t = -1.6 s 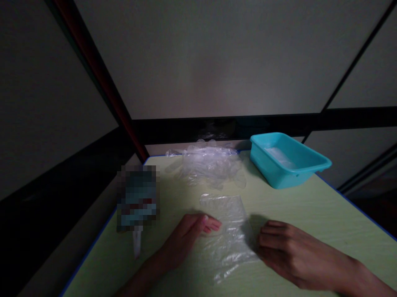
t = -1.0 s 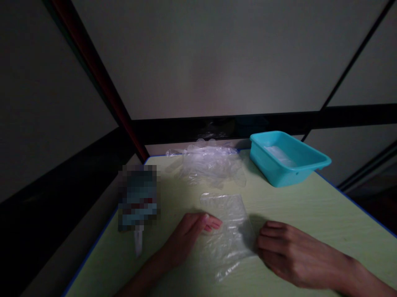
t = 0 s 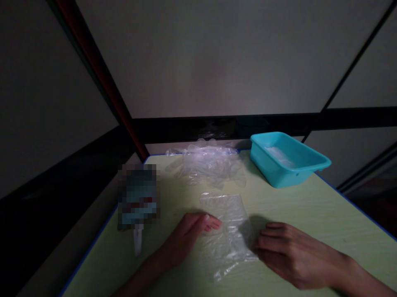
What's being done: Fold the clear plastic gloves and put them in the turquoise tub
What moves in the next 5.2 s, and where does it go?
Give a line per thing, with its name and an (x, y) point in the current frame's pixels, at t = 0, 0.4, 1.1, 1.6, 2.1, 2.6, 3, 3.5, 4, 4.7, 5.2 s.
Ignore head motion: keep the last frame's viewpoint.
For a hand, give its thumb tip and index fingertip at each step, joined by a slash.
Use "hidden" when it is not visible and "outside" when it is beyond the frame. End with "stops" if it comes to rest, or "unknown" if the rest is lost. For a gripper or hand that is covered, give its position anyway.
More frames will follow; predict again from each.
clear plastic glove: (228, 236) (226, 234) (226, 234) (224, 235) (224, 232) (222, 222) (221, 209) (220, 209) (217, 209) (222, 217) (216, 212)
left hand: (209, 215)/(220, 226) (209, 215)/(220, 227) (210, 215)/(221, 227) (211, 214)/(221, 227) (206, 210)/(215, 225) (199, 205)/(204, 221) (197, 201)/(199, 210) (199, 205)/(198, 209) (198, 206)/(196, 204) (219, 236)/(226, 210) (245, 281)/(247, 226)
right hand: (261, 257)/(270, 267) (270, 257)/(259, 258) (273, 257)/(259, 258) (256, 242)/(246, 239) (254, 234)/(241, 229) (255, 232)/(243, 227) (240, 206)/(245, 209) (245, 207)/(237, 195) (247, 208)/(237, 196) (255, 221)/(243, 224) (255, 221)/(248, 228)

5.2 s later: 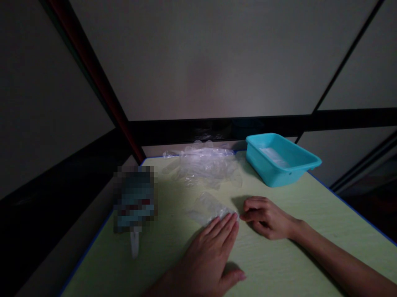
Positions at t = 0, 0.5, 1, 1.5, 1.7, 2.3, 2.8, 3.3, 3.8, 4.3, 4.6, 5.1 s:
clear plastic glove: (213, 212) (214, 213) (219, 218) (217, 217) (218, 217) (217, 220) (220, 219) (216, 218) (220, 221) (216, 210) stops
left hand: (242, 279)/(243, 226) (242, 282)/(246, 229) (226, 260)/(229, 217) (203, 229)/(207, 202) (202, 232)/(209, 203) (192, 217)/(201, 195) (212, 239)/(219, 209) (221, 249)/(225, 216) (212, 230)/(217, 218) (208, 219)/(206, 213) (207, 215)/(199, 205) (210, 215)/(198, 197)
right hand: (251, 220)/(245, 227) (253, 218)/(239, 220) (249, 219)/(241, 225) (250, 218)/(238, 222) (250, 218)/(239, 223) (251, 226)/(243, 235) (242, 232)/(240, 232) (237, 234)/(236, 235) (242, 233)/(231, 234) (226, 199)/(227, 204) (221, 193)/(221, 197) (221, 200)/(220, 193)

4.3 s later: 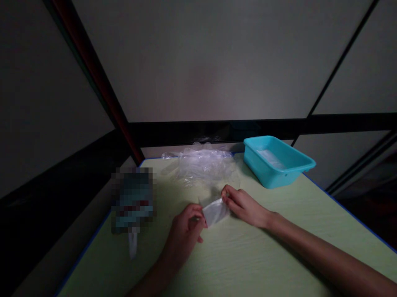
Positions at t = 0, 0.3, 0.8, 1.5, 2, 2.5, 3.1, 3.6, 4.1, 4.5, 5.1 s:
left hand: (207, 219)/(205, 214) (206, 216)/(198, 206) (209, 216)/(197, 198) (208, 218)/(197, 200) (207, 216)/(197, 201) (205, 222)/(209, 207) (211, 233)/(213, 207) (211, 234)/(213, 206) (214, 234)/(212, 208) (217, 234)/(217, 205) (218, 234)/(216, 206)
right hand: (225, 200)/(225, 204) (220, 194)/(219, 198) (219, 201)/(218, 195) (223, 196)/(220, 194) (210, 224)/(202, 202) (216, 217)/(206, 198) (212, 220)/(205, 200) (212, 223)/(205, 201) (214, 226)/(211, 198) (213, 232)/(209, 200) (213, 232)/(208, 201)

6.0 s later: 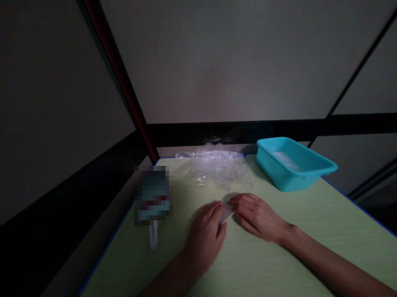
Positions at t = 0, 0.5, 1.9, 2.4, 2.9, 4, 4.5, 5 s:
clear plastic glove: (226, 211) (229, 212) (241, 200) (220, 213) (226, 219) (273, 149) (291, 140) (297, 137)
left hand: (221, 223)/(227, 208) (223, 213)/(223, 221) (217, 203)/(234, 207) (213, 204)/(228, 203) (221, 209)/(233, 210) (262, 181)/(261, 180) unknown
right hand: (237, 215)/(232, 215) (234, 209)/(236, 213) (248, 205)/(245, 205) (236, 224)/(228, 195) (237, 220)/(224, 208) (274, 146)/(269, 140) (297, 135)/(285, 131) (302, 133)/(290, 129)

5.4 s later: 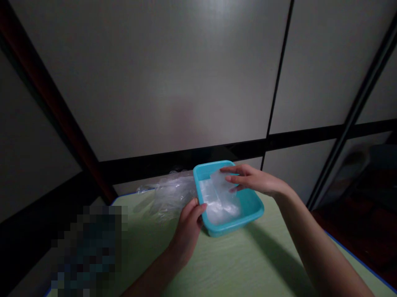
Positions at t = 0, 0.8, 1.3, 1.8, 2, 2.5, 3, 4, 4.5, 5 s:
clear plastic glove: (224, 186) (215, 206) (215, 222) (216, 223) (218, 225) (219, 227) (218, 228) (243, 178) stops
turquoise plastic tub: (227, 198) (231, 219) (225, 214) (227, 214) (228, 215) (230, 216) (228, 216) (246, 181) stops
left hand: (210, 203)/(208, 204) (208, 229)/(209, 228) (203, 224)/(205, 222) (203, 224)/(202, 225) (203, 225)/(204, 226) (204, 226)/(204, 229) (203, 225)/(200, 229) (230, 175)/(231, 173) unknown
right hand: (223, 178)/(216, 172) (217, 208)/(204, 191) (226, 236)/(207, 218) (229, 227)/(224, 228) (225, 232)/(224, 239) (225, 247)/(210, 243) (228, 252)/(205, 242) (259, 175)/(254, 168) (257, 173)/(256, 169) (256, 170)/(254, 167)

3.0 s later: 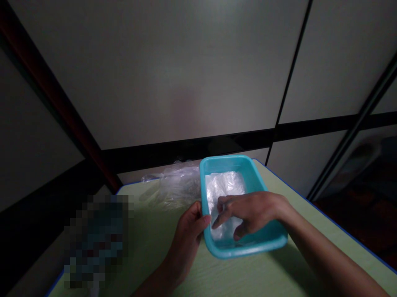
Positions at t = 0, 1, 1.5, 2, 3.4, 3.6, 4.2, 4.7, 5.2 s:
clear plastic glove: (226, 217) (250, 168) (250, 168) (250, 168) hidden hidden hidden hidden hidden
turquoise plastic tub: (241, 206) (255, 171) (253, 170) (252, 170) stops
left hand: (214, 215)/(210, 218) (238, 165)/(238, 163) unknown
right hand: (238, 241)/(214, 230) (268, 165)/(262, 159) (265, 164)/(263, 160) (264, 161)/(261, 157) (201, 209)/(198, 196) (205, 207)/(199, 197) (208, 204)/(208, 210) (205, 199)/(209, 209) (215, 196)/(215, 201)

